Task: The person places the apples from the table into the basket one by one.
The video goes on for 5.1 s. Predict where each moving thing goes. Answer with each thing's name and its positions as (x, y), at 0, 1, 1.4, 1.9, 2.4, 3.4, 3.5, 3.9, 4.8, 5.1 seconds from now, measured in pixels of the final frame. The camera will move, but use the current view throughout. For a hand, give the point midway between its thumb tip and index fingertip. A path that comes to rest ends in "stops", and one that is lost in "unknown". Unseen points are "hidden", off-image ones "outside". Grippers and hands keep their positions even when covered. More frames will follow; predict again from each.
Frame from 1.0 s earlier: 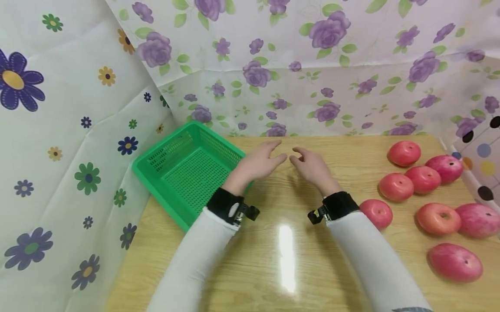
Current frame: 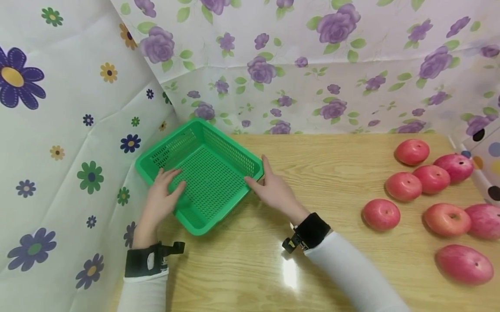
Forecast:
green plastic basket: (200, 178) (229, 177) (255, 178) (274, 176) (279, 176) stops
left hand: (183, 174) (190, 174) (191, 163) (214, 164) (220, 165) stops
right hand: (252, 165) (285, 158) (309, 155) (323, 147) (338, 147) (359, 203) (359, 203) (359, 210) stops

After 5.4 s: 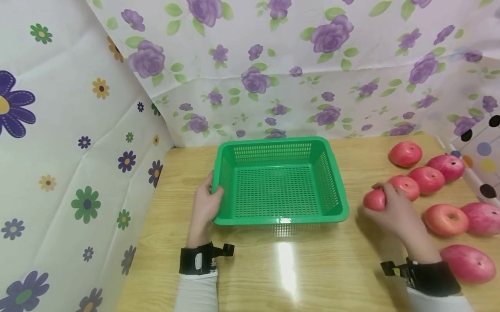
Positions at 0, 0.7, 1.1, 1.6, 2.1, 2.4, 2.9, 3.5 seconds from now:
red apple: (379, 201) (310, 170) (308, 174) (303, 171) (302, 174) (303, 173) stops
right hand: (361, 195) (297, 172) (295, 177) (293, 175) (292, 177) (291, 175) (288, 164) (337, 163)

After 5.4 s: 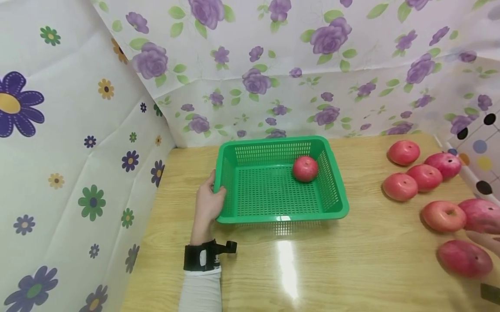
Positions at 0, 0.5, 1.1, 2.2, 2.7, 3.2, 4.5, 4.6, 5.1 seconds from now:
pink-red streaked apple: (464, 258) (464, 258) (460, 256) hidden (458, 253) (455, 253) (360, 191) (355, 189) (325, 183)

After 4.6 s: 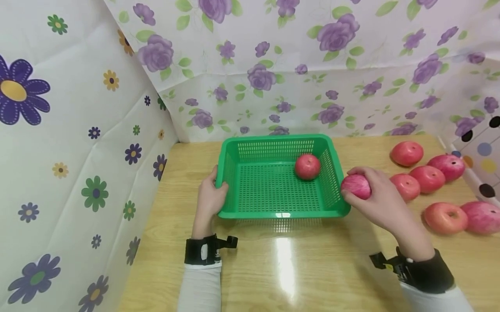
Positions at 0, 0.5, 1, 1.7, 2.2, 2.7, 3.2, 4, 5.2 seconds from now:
pink-red streaked apple: (359, 188) (328, 181) (314, 188) (309, 194) (309, 196) stops
right hand: (340, 181) (312, 178) (298, 187) (295, 196) (295, 199) (293, 197) (305, 182) (446, 198) (426, 210)

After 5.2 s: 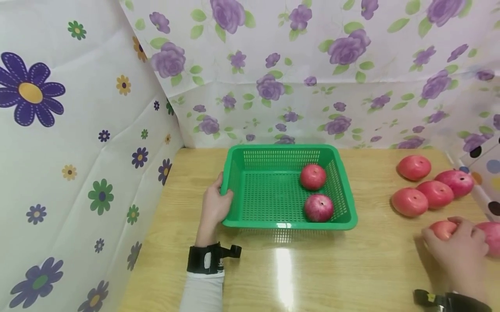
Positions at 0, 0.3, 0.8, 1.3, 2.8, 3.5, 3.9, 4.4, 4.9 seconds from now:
orange-red apple: (448, 233) (444, 233) (444, 232) (444, 232) (333, 193) (295, 191) (292, 193) (293, 192) (296, 190)
right hand: (433, 225) (429, 223) (430, 225) (431, 223) (318, 190) (280, 193) (278, 198) (281, 198) (279, 191)

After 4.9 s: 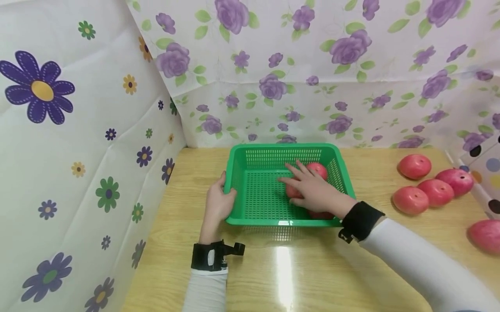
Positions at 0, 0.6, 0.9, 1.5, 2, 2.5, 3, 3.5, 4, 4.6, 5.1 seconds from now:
pink-red streaked apple: (486, 236) (486, 236) (486, 236) (486, 236) (487, 231) (488, 231) (486, 224) (403, 162) (303, 154) (287, 155) (287, 159)
right hand: (281, 189) (338, 176) (390, 178) (478, 211) (473, 222) (466, 222) (456, 216) (386, 155) (291, 153) (275, 154) (275, 157)

